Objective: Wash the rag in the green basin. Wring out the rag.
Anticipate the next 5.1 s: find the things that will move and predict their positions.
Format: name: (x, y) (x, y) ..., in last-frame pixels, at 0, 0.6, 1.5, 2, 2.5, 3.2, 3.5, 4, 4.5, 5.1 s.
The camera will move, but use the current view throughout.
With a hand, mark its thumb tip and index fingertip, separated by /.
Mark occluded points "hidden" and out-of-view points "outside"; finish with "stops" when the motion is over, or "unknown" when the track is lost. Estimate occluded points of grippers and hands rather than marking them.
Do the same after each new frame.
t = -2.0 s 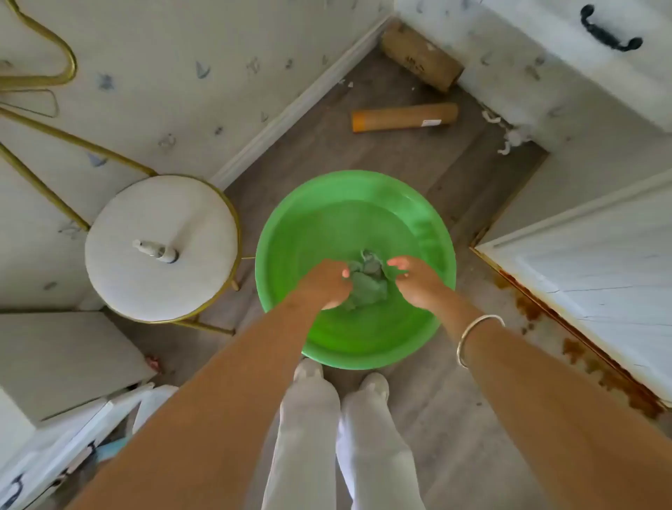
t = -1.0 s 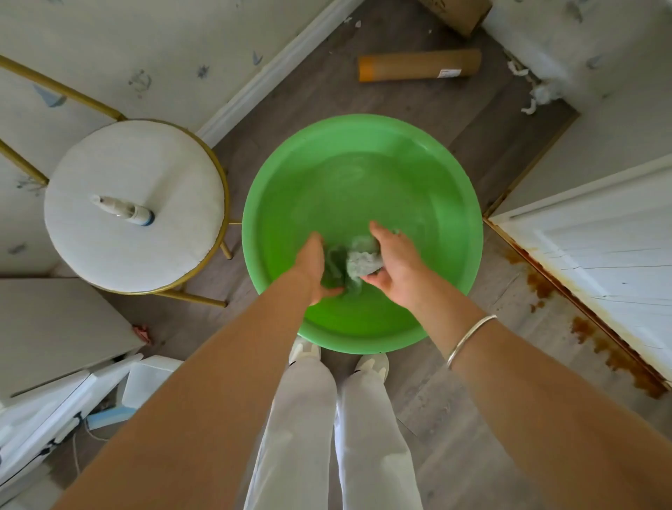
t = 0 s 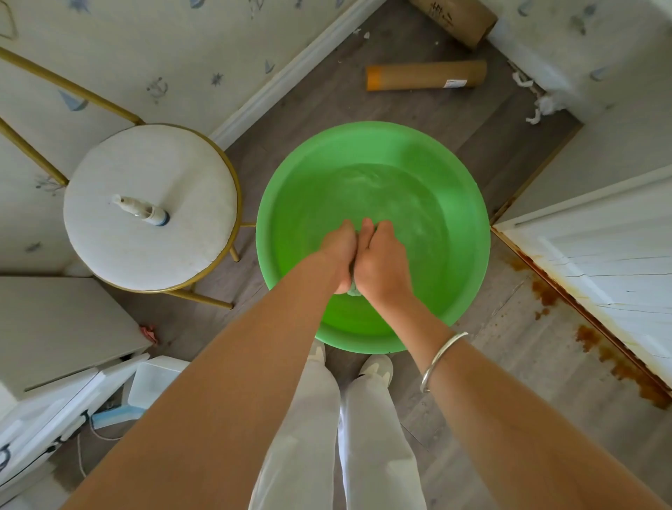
green and grey rag: (354, 282) (352, 296) (359, 255) (350, 258) (348, 226) (388, 243) (457, 133) hidden hidden hidden
left hand: (353, 227)/(375, 242) (355, 253)/(365, 260) (332, 200)/(355, 210) (352, 211)/(358, 233) (351, 219)/(360, 243) (327, 210)/(338, 228) (340, 97)/(359, 87) unknown
right hand: (366, 216)/(363, 238) (361, 242)/(360, 275) (339, 262)/(351, 268) (341, 282)/(349, 293) (350, 295)/(355, 311) (442, 247)/(448, 222) (585, 113)/(599, 89) unknown

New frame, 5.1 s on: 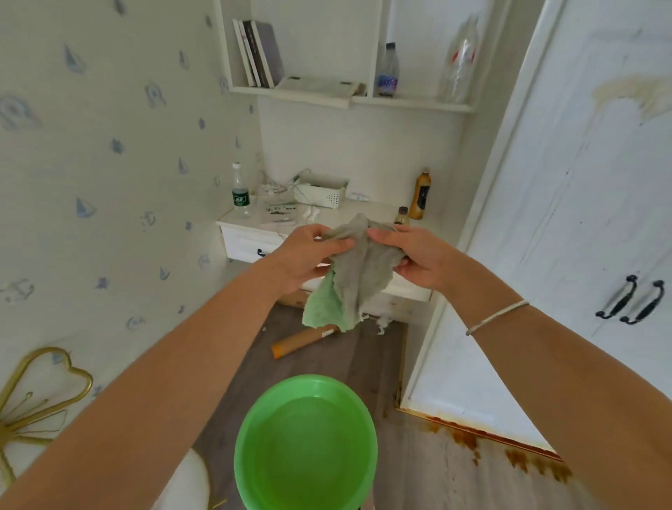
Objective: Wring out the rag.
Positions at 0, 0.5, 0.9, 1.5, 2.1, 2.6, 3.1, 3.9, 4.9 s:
green and grey rag: (352, 271) (460, 244) (594, 290) (626, 245) (597, 210) (612, 200) (603, 176) outside outside
left hand: (355, 241)/(347, 240) (411, 177)/(401, 182) (625, 180)/(610, 193) (654, 183)/(643, 172) (585, 145)/(578, 139) (649, 143)/(648, 163) (623, 139)/(594, 146) outside outside
right hand: (368, 231)/(362, 230) (514, 198)/(509, 187) (626, 184)/(608, 181) outside/(658, 158) (641, 159)/(608, 162) outside/(638, 132) outside/(663, 115) outside outside

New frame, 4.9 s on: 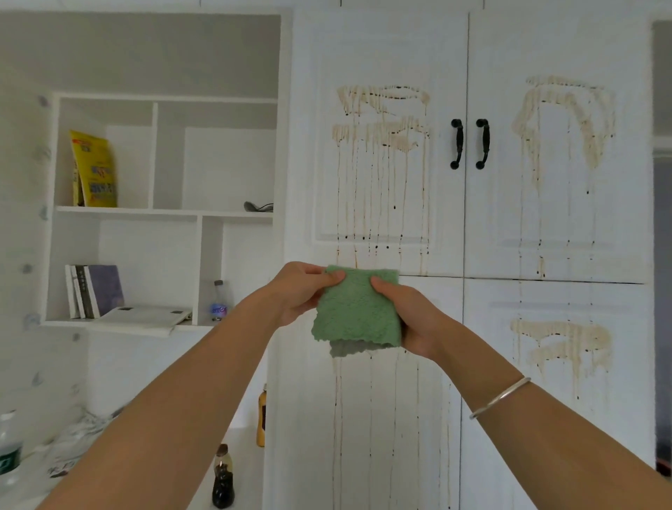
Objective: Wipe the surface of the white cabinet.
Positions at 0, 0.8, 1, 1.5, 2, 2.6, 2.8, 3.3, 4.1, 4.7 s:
green and grey rag: (357, 310) (382, 189) (352, 188) (368, 155) (383, 134) (421, 117) (421, 113) (353, 93) (391, 76) (405, 68)
left hand: (346, 274)/(343, 278) (325, 187)/(326, 199) (314, 192)/(318, 208) (324, 165)/(326, 180) (324, 169)/(324, 183) (323, 173)/(323, 185) (320, 150)/(320, 166) (325, 150)/(321, 164) (330, 140)/(326, 156) (332, 133)/(324, 153)
right hand: (370, 278)/(357, 289) (390, 169)/(387, 170) (341, 203)/(338, 182) (352, 165)/(348, 143) (363, 143)/(362, 120) (400, 124)/(408, 100) (401, 118)/(421, 93) (335, 104)/(338, 77) (370, 83)/(377, 59) (381, 76)/(392, 53)

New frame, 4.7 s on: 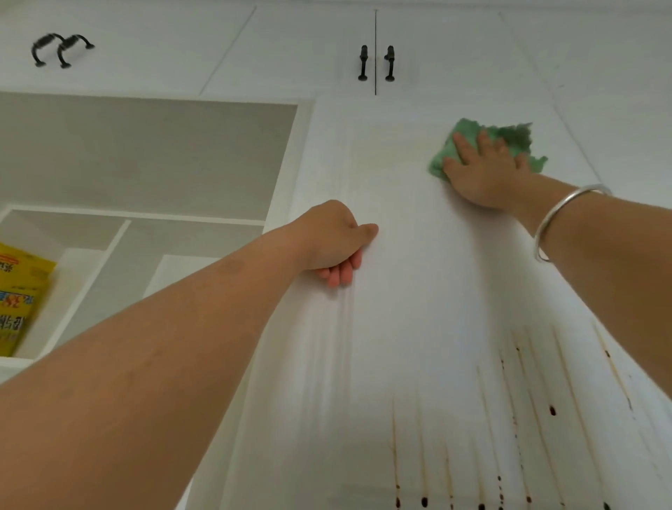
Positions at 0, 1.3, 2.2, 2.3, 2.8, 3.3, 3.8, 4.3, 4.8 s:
green and grey rag: (486, 149) (509, 166) (468, 139) (458, 139) (442, 188) (554, 219) (594, 311) (455, 349) (598, 336)
left hand: (371, 227)/(354, 262) (395, 199)/(374, 237) (405, 219)/(391, 249) (403, 218)/(390, 248) (404, 227)/(387, 260) (410, 255)/(388, 294) (416, 301)/(390, 352) (401, 298)/(388, 354) (400, 302)/(388, 357)
right hand: (448, 159)/(459, 136) (484, 179)/(493, 150) (434, 153)/(445, 127) (427, 151)/(426, 126) (412, 209)/(406, 172) (523, 239)/(520, 196) (557, 348)/(555, 281) (425, 408)/(408, 331) (562, 375)/(564, 302)

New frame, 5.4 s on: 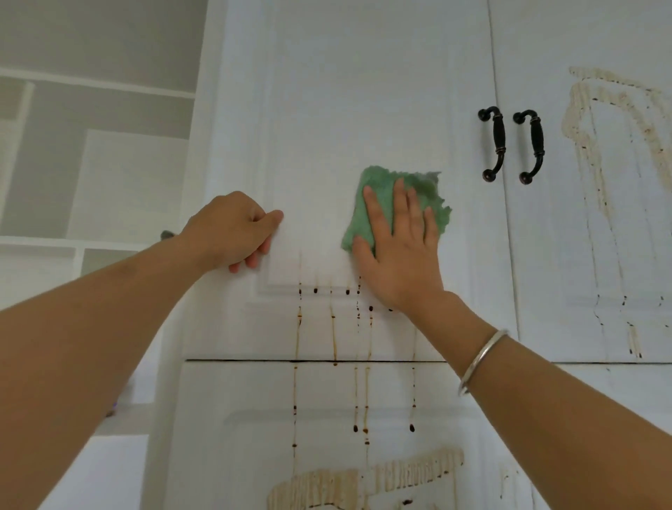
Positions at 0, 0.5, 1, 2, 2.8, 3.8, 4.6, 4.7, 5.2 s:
green and grey rag: (394, 207) (326, 249) (445, 264) (460, 300) (366, 321) (312, 322) (480, 331) (479, 346) (366, 377)
left hand: (278, 208)/(263, 249) (266, 213)/(259, 248) (271, 216)/(264, 251) (280, 229)/(252, 267) (269, 260)/(246, 306) (258, 275)/(243, 324) (251, 296)/(237, 343) (248, 300)/(234, 347) (251, 299)/(223, 342)
right hand: (361, 234)/(371, 185) (305, 289)/(300, 239) (412, 295)/(423, 241) (439, 335)/(442, 304) (341, 354)/(342, 308) (284, 354)/(285, 298) (449, 360)/(462, 310) (448, 376)/(463, 325) (335, 418)/(333, 360)

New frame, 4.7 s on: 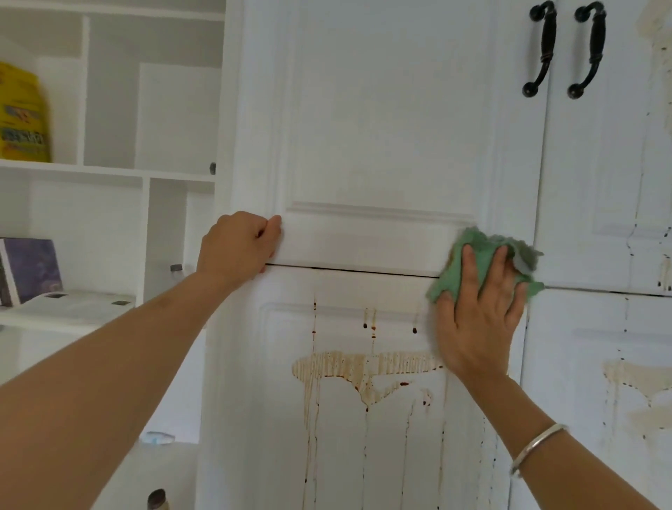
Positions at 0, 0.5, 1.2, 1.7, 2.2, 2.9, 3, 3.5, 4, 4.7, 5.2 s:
green and grey rag: (485, 265) (375, 286) (360, 287) (465, 319) (302, 339) (276, 336) (271, 338) (303, 344) (432, 350) (487, 362) (374, 388)
left hand: (275, 214)/(265, 253) (277, 213)/(256, 249) (278, 218)/(255, 252) (295, 262)/(275, 301) (290, 261)/(275, 299) (290, 256)/(270, 296) (291, 258)/(269, 297) (288, 257)/(268, 296) (309, 288)/(284, 326) (351, 293)/(325, 329) (351, 292)/(329, 330)
right hand: (451, 289)/(473, 247) (347, 315)/(347, 270) (337, 316)/(334, 272) (421, 326)/(461, 289) (285, 371)/(281, 327) (250, 360)/(253, 316) (243, 364)/(246, 320) (274, 373)/(274, 331) (402, 376)/(412, 330) (455, 380)/(478, 341) (340, 411)/(354, 366)

